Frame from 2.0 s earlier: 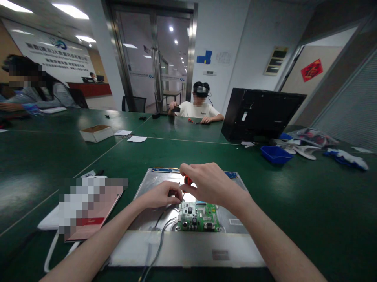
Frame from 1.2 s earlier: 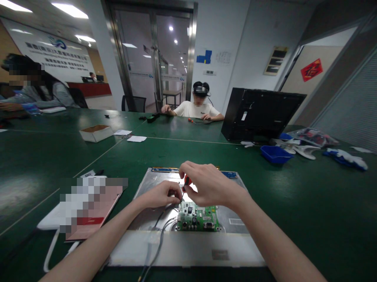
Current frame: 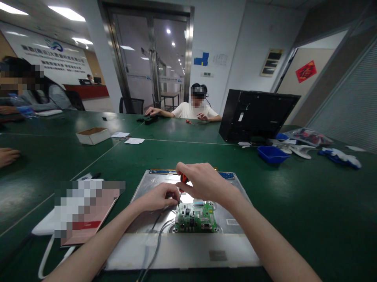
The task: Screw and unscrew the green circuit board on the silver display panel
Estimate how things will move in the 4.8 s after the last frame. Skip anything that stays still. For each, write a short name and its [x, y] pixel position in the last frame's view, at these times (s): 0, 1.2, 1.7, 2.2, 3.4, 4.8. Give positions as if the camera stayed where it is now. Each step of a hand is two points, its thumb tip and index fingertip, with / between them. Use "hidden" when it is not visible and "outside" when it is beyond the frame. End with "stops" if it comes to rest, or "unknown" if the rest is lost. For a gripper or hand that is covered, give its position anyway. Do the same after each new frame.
right hand: [181, 184]/[182, 179] [182, 187]/[177, 183] [182, 188]/[180, 182] [173, 186]/[181, 180] [171, 186]/[179, 182] [174, 184]/[182, 181]

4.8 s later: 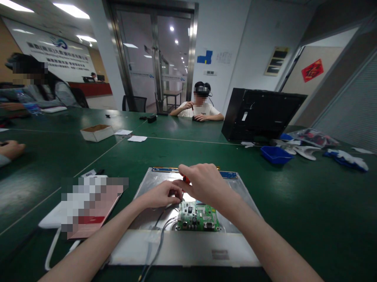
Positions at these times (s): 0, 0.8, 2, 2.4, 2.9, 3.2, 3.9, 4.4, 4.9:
right hand: [178, 181]/[185, 179] [186, 186]/[184, 179] [186, 185]/[185, 179] [185, 184]/[181, 175] [181, 180]/[184, 176] [178, 184]/[183, 178] [177, 185]/[185, 180] [182, 184]/[186, 178] [183, 188]/[185, 179]

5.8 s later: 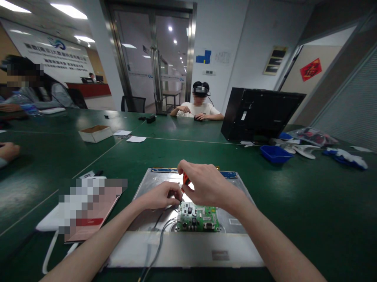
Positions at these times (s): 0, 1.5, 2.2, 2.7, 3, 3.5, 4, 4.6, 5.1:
right hand: [185, 185]/[181, 176] [182, 186]/[184, 178] [185, 181]/[184, 176] [186, 184]/[185, 177] [186, 182]/[185, 176] [184, 186]/[182, 180] [182, 184]/[182, 179] [176, 184]/[185, 181] [182, 181]/[183, 174]

